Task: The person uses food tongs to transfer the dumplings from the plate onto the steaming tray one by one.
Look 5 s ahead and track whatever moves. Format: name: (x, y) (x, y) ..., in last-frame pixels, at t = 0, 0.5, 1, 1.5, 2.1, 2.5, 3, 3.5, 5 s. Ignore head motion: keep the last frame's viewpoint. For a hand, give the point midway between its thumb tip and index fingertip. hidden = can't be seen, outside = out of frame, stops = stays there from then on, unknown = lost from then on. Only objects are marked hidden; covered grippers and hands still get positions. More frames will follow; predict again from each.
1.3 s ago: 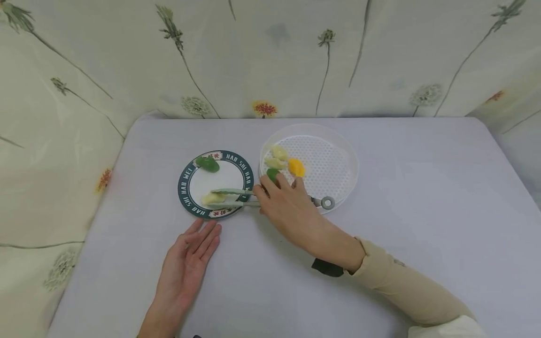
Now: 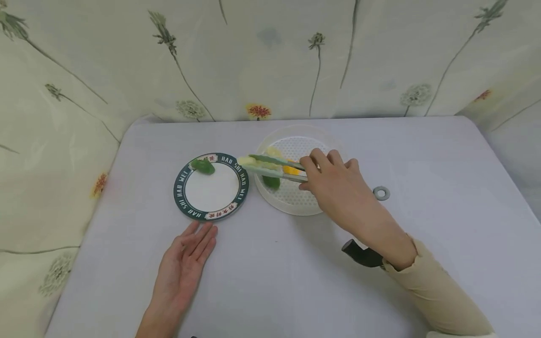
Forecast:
green-tipped metal food tongs: (292, 172) (321, 161) (329, 159) (327, 163) (324, 162) (307, 165) (282, 170) (254, 175) (231, 174)
pale yellow dumpling: (249, 161) (277, 148) (292, 146) (290, 151) stops
right hand: (314, 179) (340, 169) (349, 167) (345, 171) (341, 170) (327, 171) (302, 177) (275, 181) (255, 178)

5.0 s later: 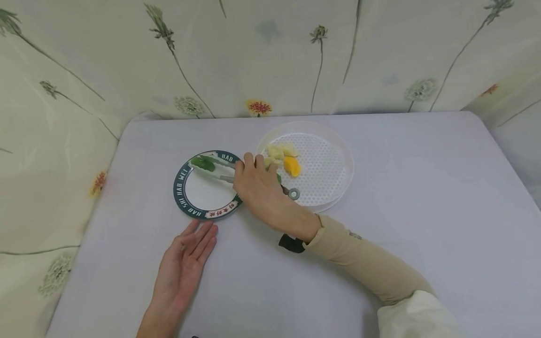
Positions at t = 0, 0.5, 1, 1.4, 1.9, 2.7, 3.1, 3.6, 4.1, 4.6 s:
green-tipped metal food tongs: (231, 172) (230, 172) (233, 174) (243, 170) (268, 161) (309, 154) (336, 155) (345, 158) (335, 158) (336, 154)
green dumpling: (203, 163) (203, 164) (205, 166) (210, 161) (234, 149) (275, 137) (303, 136) (311, 143) (304, 145) (304, 145)
right hand: (255, 176) (255, 176) (258, 178) (268, 175) (289, 171) (330, 165) (354, 166) (363, 169) (354, 170) (355, 166)

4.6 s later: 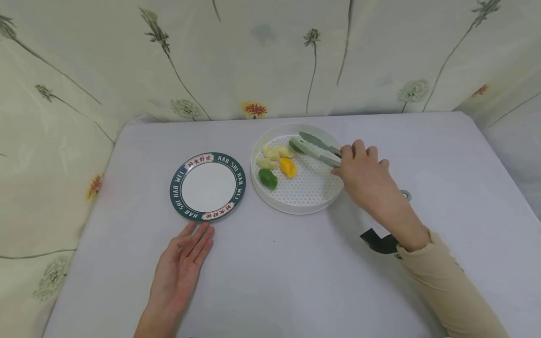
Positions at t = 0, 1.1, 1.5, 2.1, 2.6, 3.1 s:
green-tipped metal food tongs: (330, 155) (278, 184) (256, 196) (243, 201) stops
right hand: (349, 166) (298, 192) (278, 204) (265, 206) (264, 210) (262, 213)

